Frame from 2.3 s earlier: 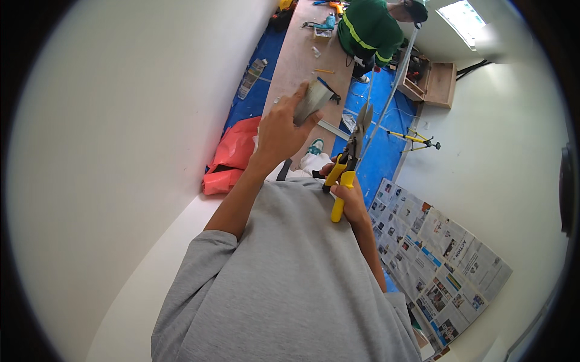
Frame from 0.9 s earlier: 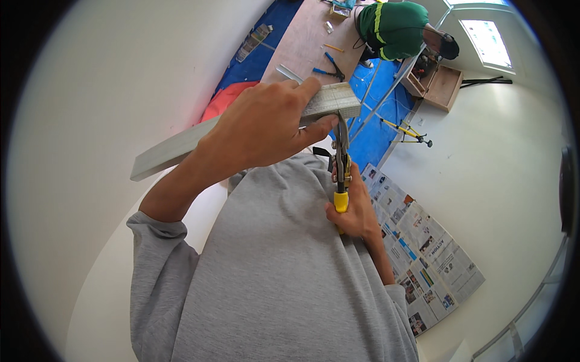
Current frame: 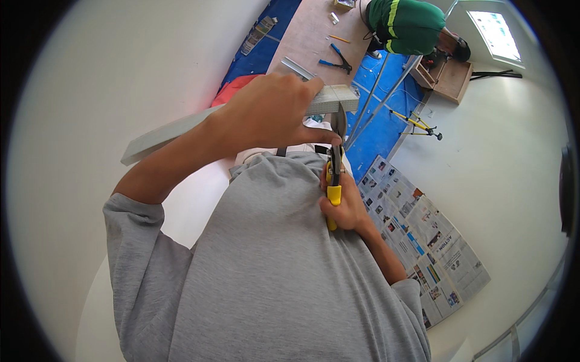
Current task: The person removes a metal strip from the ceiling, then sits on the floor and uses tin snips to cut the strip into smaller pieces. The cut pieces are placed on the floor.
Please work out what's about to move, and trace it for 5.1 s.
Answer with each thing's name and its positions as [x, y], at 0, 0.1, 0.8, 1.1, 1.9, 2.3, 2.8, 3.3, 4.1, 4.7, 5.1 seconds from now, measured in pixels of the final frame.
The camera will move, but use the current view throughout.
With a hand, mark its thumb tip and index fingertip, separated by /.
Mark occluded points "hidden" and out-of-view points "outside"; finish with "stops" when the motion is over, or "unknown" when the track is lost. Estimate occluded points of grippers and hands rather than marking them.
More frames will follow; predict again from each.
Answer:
yellow-handled tin snips: [335, 167] [334, 164] [329, 166] [332, 159] [334, 162] [332, 158] [329, 157] [329, 156] [329, 155] [325, 153] [324, 155]
silver metal channel strip: [237, 116] [239, 114] [242, 116] [239, 107] [246, 104] [245, 99] [242, 98] [237, 98] [240, 98] stops
left hand: [331, 149]/[301, 103] [329, 146]/[300, 102] [327, 148]/[301, 105] [327, 140]/[304, 94] [332, 139]/[310, 100] [339, 124]/[308, 97] [332, 121]/[304, 94] [326, 121]/[302, 91] [327, 118]/[305, 89] [326, 128]/[301, 93] [329, 134]/[303, 96]
right hand: [323, 201]/[326, 177] [322, 199]/[324, 176] [312, 204]/[331, 166] [319, 195]/[329, 160] [317, 191]/[327, 159] [316, 190]/[322, 161] [312, 189]/[323, 156] [313, 190]/[327, 155] [315, 191]/[320, 158] [311, 188]/[317, 165] [309, 189]/[315, 171]

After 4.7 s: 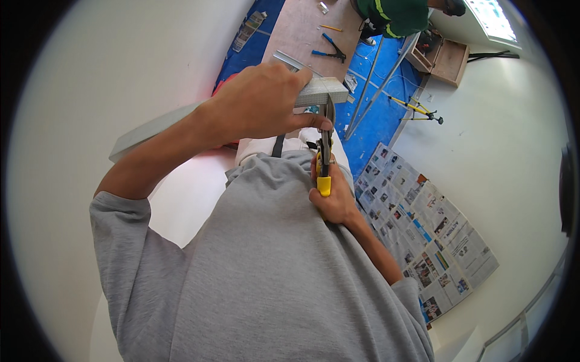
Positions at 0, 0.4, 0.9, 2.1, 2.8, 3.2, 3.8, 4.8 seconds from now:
yellow-handled tin snips: [324, 152] [324, 154] [333, 160] [333, 169] [334, 152] [329, 146] [346, 210] [309, 171]
silver metal channel strip: [228, 107] [232, 109] [258, 124] [249, 127] [280, 116] [295, 113] [321, 148] [268, 144]
left hand: [323, 129]/[294, 92] [327, 135]/[297, 95] [329, 131]/[309, 109] [334, 135]/[304, 115] [333, 115]/[315, 110] [331, 120]/[318, 114] [352, 169]/[335, 149] [317, 141]/[297, 136]
right hand: [312, 190]/[318, 165] [311, 191]/[315, 171] [327, 187]/[323, 173] [323, 200]/[329, 167] [330, 171]/[331, 161] [326, 158]/[327, 155] [337, 214]/[334, 196] [308, 192]/[312, 174]

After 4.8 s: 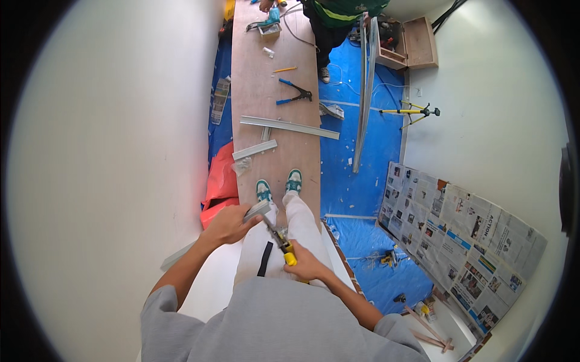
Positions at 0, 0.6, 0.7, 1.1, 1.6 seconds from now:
yellow-handled tin snips: [282, 243] [306, 182] [308, 174] [310, 163] [307, 165]
silver metal channel strip: [216, 235] [256, 174] [264, 168] [276, 153] [277, 152]
left hand: [264, 217]/[249, 214] [293, 165]/[284, 157] [297, 157]/[288, 150] [299, 144]/[297, 143] [302, 149]/[298, 148]
right hand: [284, 266]/[288, 244] [305, 197]/[311, 182] [306, 187]/[311, 175] [307, 171]/[310, 167] [303, 174]/[305, 171]

